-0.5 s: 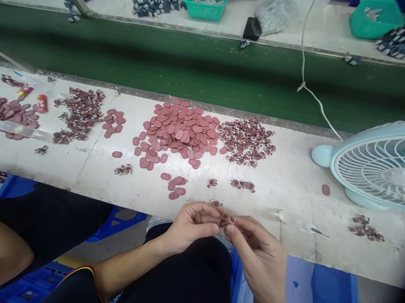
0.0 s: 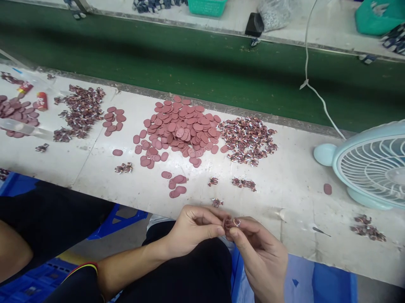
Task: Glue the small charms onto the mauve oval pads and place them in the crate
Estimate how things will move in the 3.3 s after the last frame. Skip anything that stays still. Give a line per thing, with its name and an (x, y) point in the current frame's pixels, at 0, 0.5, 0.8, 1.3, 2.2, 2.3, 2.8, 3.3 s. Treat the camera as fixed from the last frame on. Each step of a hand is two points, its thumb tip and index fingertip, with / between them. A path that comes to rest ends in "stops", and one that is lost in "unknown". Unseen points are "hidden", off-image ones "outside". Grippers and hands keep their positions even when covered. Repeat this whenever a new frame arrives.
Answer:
translucent glue bottle: (293, 220) (293, 220) (293, 220) (293, 220) (293, 220) (293, 220) (293, 220) (299, 234)
mauve oval pad: (227, 223) (229, 225) (231, 225) (304, 278) hidden hidden hidden hidden
small metallic charm: (235, 222) (237, 223) (238, 221) (299, 274) hidden hidden hidden hidden
mauve oval pad: (178, 178) (178, 178) (178, 178) (183, 177) (187, 188) (188, 188) (201, 203) (232, 233)
left hand: (227, 232)/(225, 230) (230, 232)/(228, 231) (228, 229)/(227, 225) (183, 182)/(185, 179) (187, 191)/(185, 178) (189, 192)/(188, 178) (197, 201)/(196, 195) (228, 233)/(233, 223)
right hand: (231, 230)/(233, 225) (233, 230)/(236, 224) (235, 226)/(238, 219) (297, 276)/(304, 276) (266, 244)/(270, 244) (266, 244)/(270, 244) (325, 274)/(300, 265) (320, 232)/(290, 218)

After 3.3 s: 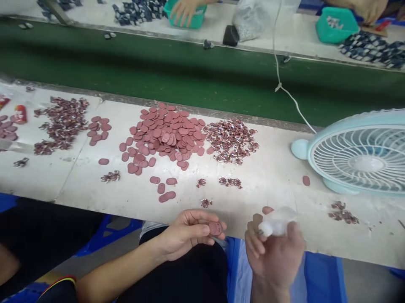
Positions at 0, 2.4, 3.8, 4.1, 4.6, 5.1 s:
translucent glue bottle: (277, 223) (266, 252) (271, 209) stops
mauve oval pad: (215, 228) (210, 221) (182, 206) (203, 214) (204, 218) (206, 218)
small metallic charm: (201, 183) (201, 183) (212, 199) (217, 218) stops
left hand: (212, 230)/(217, 220) (213, 227)/(217, 216) (187, 212)/(191, 202) (205, 226)/(207, 211) (209, 227)/(207, 224) (211, 227)/(209, 227)
right hand: (293, 219)/(269, 209) (248, 240)/(241, 217) (214, 203)/(213, 198) (217, 223)/(215, 216) (214, 227)/(214, 220) (215, 226)/(217, 222)

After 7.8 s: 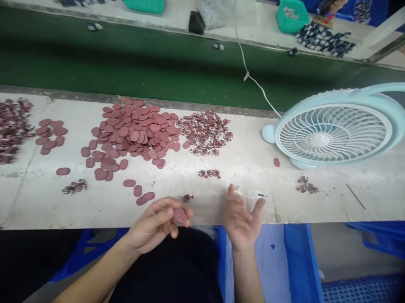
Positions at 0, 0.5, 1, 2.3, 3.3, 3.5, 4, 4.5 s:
translucent glue bottle: (247, 193) (239, 210) (241, 218) (239, 232) (263, 213) (241, 235) (229, 236) (264, 215)
mauve oval pad: (180, 215) (189, 218) (195, 219) (196, 217) (187, 213) stops
left hand: (174, 211)/(180, 207) (189, 229)/(194, 207) (193, 218)/(195, 216) (193, 221)/(198, 209) (185, 222)/(187, 207) stops
right hand: (257, 197)/(239, 189) (255, 205)/(231, 200) (237, 216)/(228, 205) (226, 222)/(222, 215) (265, 212)/(251, 200) (237, 237)/(232, 216) (215, 236)/(220, 216) (267, 215)/(252, 203)

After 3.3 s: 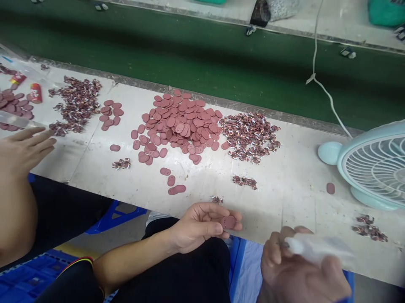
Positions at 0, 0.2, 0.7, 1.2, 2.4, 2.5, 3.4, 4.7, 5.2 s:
translucent glue bottle: (320, 250) (307, 278) (292, 273) (325, 255) (297, 218) stops
mauve oval pad: (228, 222) (231, 227) (230, 227) (229, 225) (211, 210) (217, 215) (225, 226) hidden hidden
small metallic charm: (217, 199) (217, 199) (217, 199) (217, 199) (239, 225) (245, 240) (232, 224) hidden hidden
left hand: (225, 231)/(229, 215) (228, 235)/(231, 219) (229, 236)/(232, 219) (226, 232)/(229, 217) (209, 216)/(210, 207) (216, 224)/(217, 212) (224, 231)/(221, 233) (187, 200)/(184, 188) (190, 198)/(187, 188)
right hand: (323, 250)/(302, 229) (306, 279)/(291, 246) (275, 267)/(275, 241) (332, 257)/(307, 234) (237, 228)/(236, 212) (237, 238)/(237, 230) (230, 232)/(227, 225) (284, 241)/(287, 241) (280, 239)/(283, 239)

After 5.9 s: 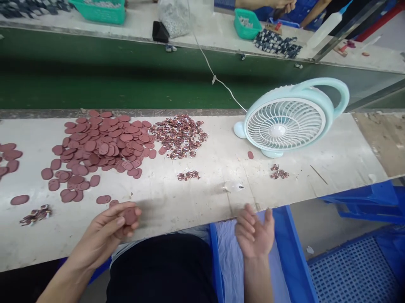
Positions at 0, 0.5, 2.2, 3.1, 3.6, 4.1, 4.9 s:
translucent glue bottle: (232, 187) (234, 190) (192, 226) (234, 182) stops
mauve oval pad: (130, 216) (155, 219) (146, 221) (132, 216) (138, 219) (147, 221) (159, 218)
small metallic charm: (196, 174) (196, 174) (196, 174) (194, 174) (182, 214) (170, 215) (174, 213)
left hand: (132, 212)/(133, 206) (156, 218)/(162, 212) (156, 224)/(169, 209) (140, 217)/(148, 205) (151, 224)/(157, 208) (158, 230)/(160, 217) (163, 221)/(162, 225)
right hand: (268, 209)/(249, 207) (241, 181)/(226, 182) (178, 235)/(181, 218) (197, 181)/(189, 174) (181, 215)/(180, 206) (163, 222)/(166, 216) (175, 222)/(178, 205)

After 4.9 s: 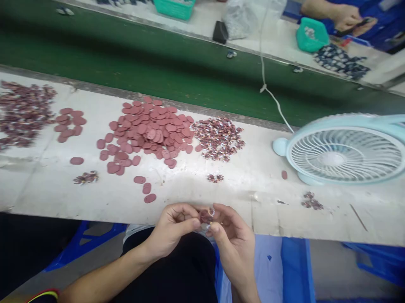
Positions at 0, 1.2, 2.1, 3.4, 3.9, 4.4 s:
mauve oval pad: (204, 217) (186, 205) (201, 219) hidden hidden hidden
small metallic charm: (209, 215) (183, 202) (199, 217) hidden hidden hidden
left hand: (203, 221)/(199, 223) (187, 208)/(183, 199) (203, 221)/(199, 213) (127, 210)/(141, 209) unknown
right hand: (211, 224)/(215, 208) (256, 227)/(260, 227) (274, 245)/(268, 242) (264, 229)/(267, 229) (274, 229)/(275, 231) unknown

